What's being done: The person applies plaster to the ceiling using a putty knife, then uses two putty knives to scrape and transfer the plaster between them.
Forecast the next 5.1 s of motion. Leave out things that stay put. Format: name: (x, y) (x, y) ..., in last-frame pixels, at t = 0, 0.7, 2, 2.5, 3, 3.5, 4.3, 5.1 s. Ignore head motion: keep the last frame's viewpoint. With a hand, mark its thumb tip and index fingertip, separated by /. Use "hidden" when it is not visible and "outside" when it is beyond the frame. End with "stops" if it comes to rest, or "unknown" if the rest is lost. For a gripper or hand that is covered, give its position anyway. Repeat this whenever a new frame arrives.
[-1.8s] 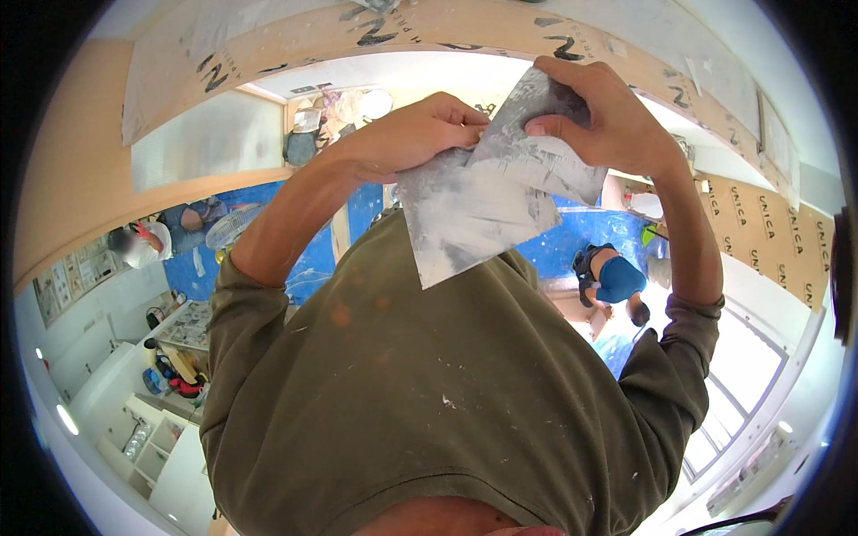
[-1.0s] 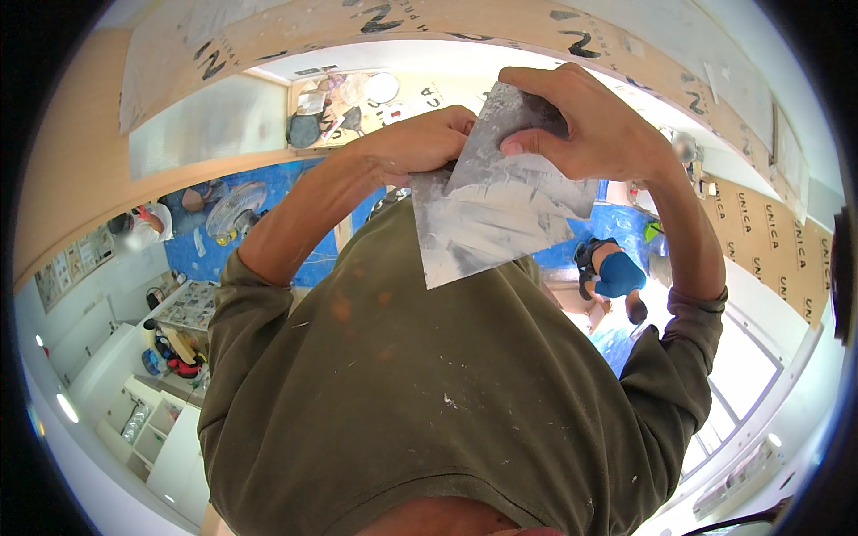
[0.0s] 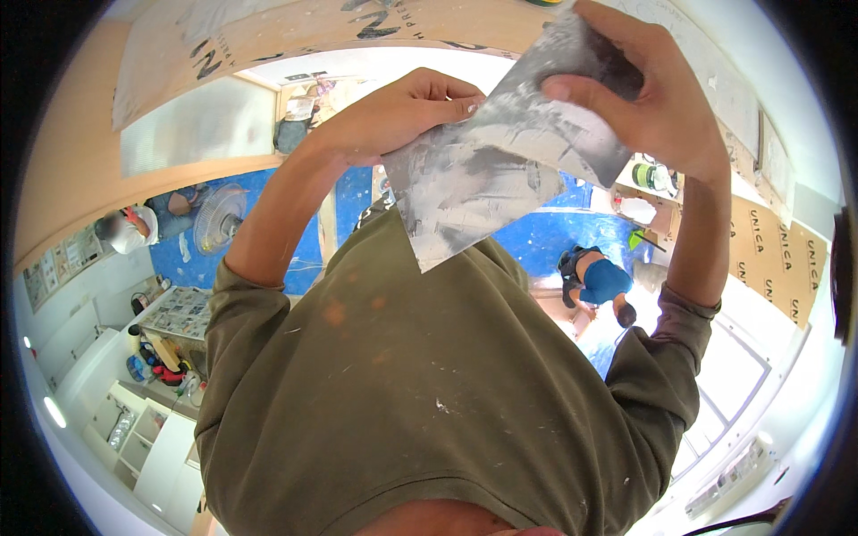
smaller metal putty blade: (463, 194) (456, 240) (474, 181) (480, 105) (478, 124) (467, 161) (473, 175) (479, 188)
wider metal putty blade: (556, 105) (484, 174) (540, 94) (579, 90) (570, 101) (532, 121) (536, 127) (524, 120)
left hand: (479, 105)/(497, 111) (482, 127)/(494, 138) (483, 93)/(498, 100) (441, 54)/(461, 73) (437, 60)/(451, 96) (442, 82)/(445, 122) (465, 84)/(476, 124) (468, 95)/(480, 113)
right hand: (556, 92)/(580, 52) (469, 174)/(465, 104) (528, 59)/(562, 20) (579, 53)/(604, 67) (566, 68)/(586, 64) (531, 95)/(562, 78) (529, 105)/(556, 77) (516, 105)/(524, 54)

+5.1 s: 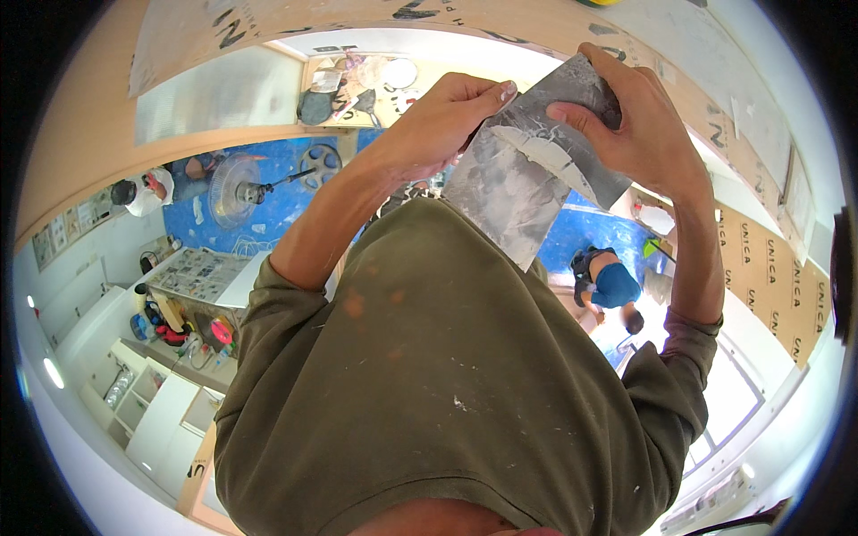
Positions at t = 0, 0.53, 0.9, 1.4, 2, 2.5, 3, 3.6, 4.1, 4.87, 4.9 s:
smaller metal putty blade: (507, 190) (504, 46) (489, 31) (501, 40) (507, 44) (505, 49) (502, 46) stops
wider metal putty blade: (563, 129) (626, 89) (592, 76) (574, 81) (577, 80) (570, 72) (567, 71) (562, 67) (561, 56) (568, 52) (568, 49)
left hand: (505, 93)/(515, 112) (438, 23)/(469, 30) (465, 48)/(472, 45) (493, 67)/(506, 73) (496, 66)/(507, 83) (506, 73)/(520, 83) (506, 72)/(506, 92) (508, 77)/(512, 93) (504, 76)/(509, 90) (497, 72)/(511, 83) (497, 70)/(512, 82)
right hand: (556, 112)/(570, 58) (631, 63)/(631, 57) (597, 57)/(605, 52) (575, 60)/(594, 51) (580, 58)/(607, 53) (569, 50)/(599, 46) (570, 50)/(599, 47) (565, 46)/(594, 42) (560, 33)/(589, 27) (567, 29)/(592, 21) (565, 27)/(590, 20)

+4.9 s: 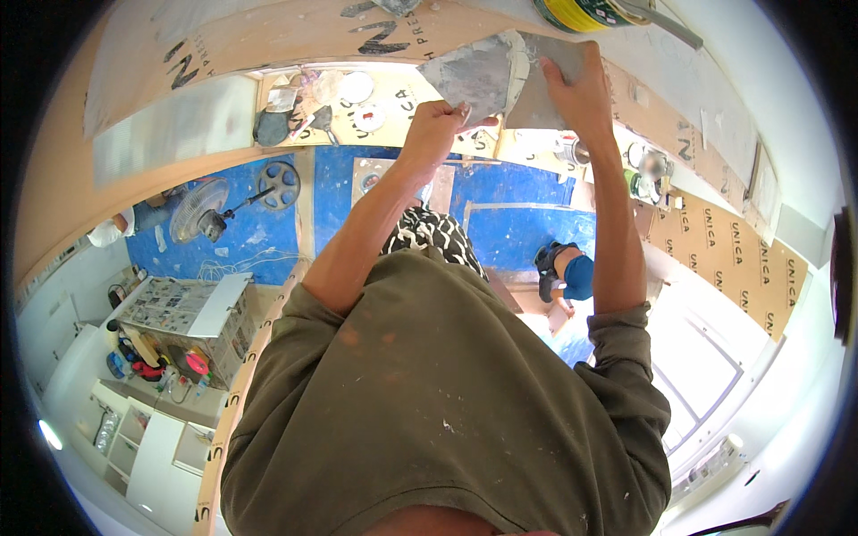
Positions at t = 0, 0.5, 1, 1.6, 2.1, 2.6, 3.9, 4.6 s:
smaller metal putty blade: (469, 78) (491, 93) (489, 97) (477, 95) (474, 94) (476, 93) (475, 90) (498, 94)
wider metal putty blade: (546, 82) (572, 112) (563, 108) (542, 91) (539, 92) (543, 94) (541, 95) (619, 115)
left hand: (471, 105)/(485, 116) (475, 117)/(492, 122) (486, 119)/(499, 127) (483, 117)/(494, 125) (479, 113)/(487, 123) (477, 112)/(484, 121) (473, 134)/(467, 100) (489, 121)/(487, 100)
right hand: (545, 60)/(571, 50) (574, 90)/(595, 78) (566, 88)/(591, 73) (543, 69)/(569, 51) (542, 73)/(564, 51) (542, 71)/(564, 48) (546, 73)/(575, 59) (634, 111)/(644, 96)

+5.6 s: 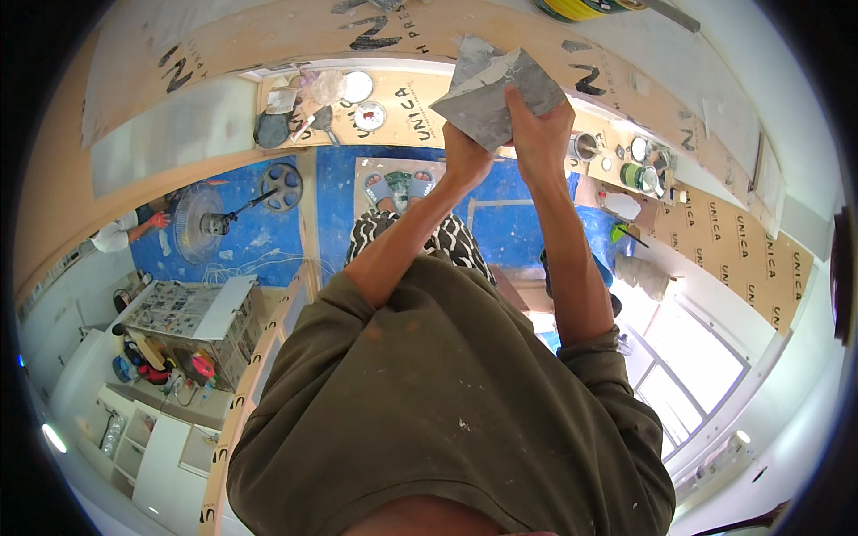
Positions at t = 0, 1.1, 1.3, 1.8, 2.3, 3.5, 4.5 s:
smaller metal putty blade: (473, 60) (472, 44) (469, 54) (467, 73) (480, 96) (458, 71) (433, 92)
wider metal putty blade: (499, 100) (485, 75) (490, 86) (512, 110) (523, 124) (493, 86) (617, 85)
left hand: (511, 122)/(499, 99) (511, 113)/(506, 108) (504, 110)/(502, 100) (487, 127)/(489, 116) (499, 151)/(499, 138) (494, 121)/(495, 113) (419, 114)/(421, 104)
right hand: (510, 87)/(515, 81) (498, 58)/(506, 46) (502, 68)/(509, 57) (527, 91)/(528, 81) (538, 106)/(537, 102) (503, 61)/(510, 51) (648, 91)/(635, 76)

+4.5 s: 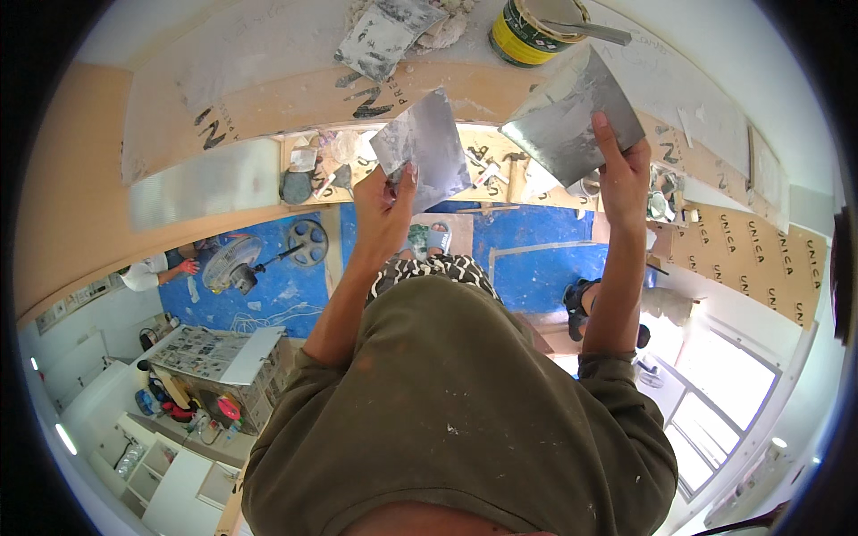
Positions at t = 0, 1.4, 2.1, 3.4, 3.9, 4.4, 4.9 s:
smaller metal putty blade: (424, 150) (401, 171) (444, 242) (375, 201) (392, 218) (340, 269) (328, 277)
wider metal putty blade: (574, 118) (485, 166) (585, 154) (499, 181) (527, 145) (413, 196) (378, 213)
left hand: (413, 169)/(415, 161) (393, 211)/(385, 200) (396, 252)/(427, 228) (363, 224)/(359, 211) (374, 234)/(378, 219) (335, 215)/(365, 216) (358, 193)/(389, 166)
right hand: (598, 117)/(590, 106) (531, 154)/(522, 139) (630, 134)/(615, 102) (528, 163)/(533, 138) (575, 134)/(573, 115) (419, 149)/(403, 113) (400, 167)/(403, 123)

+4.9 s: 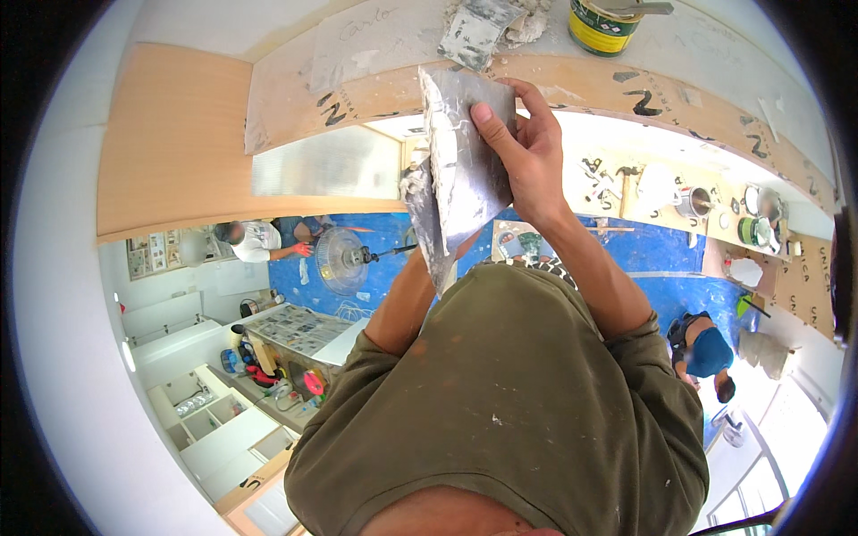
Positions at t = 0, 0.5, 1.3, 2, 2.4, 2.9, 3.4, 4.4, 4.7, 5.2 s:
smaller metal putty blade: (422, 221) (448, 197) (465, 116) (451, 135) (503, 176) (500, 171) (503, 169) (498, 158) (502, 152) (505, 139)
wider metal putty blade: (464, 154) (492, 151) (591, 147) (596, 139) (608, 127) (606, 143) (611, 145) (620, 118) stops
left hand: (452, 146)/(482, 133) (448, 150)/(460, 152) (449, 135)/(440, 117) (426, 144)/(423, 132) (471, 157)/(479, 147) (469, 158)/(474, 151) (475, 153)/(482, 156) (464, 143)/(473, 150) (467, 141)/(474, 147) (469, 122)/(477, 130)
right hand: (476, 110)/(484, 87) (509, 100)/(518, 74) (604, 137)/(592, 120) (623, 137)/(614, 125) (634, 142)/(628, 126) (634, 162)/(628, 134) (633, 168)/(624, 135) (665, 157)/(632, 117) (666, 162)/(626, 110) (654, 165)/(618, 117)

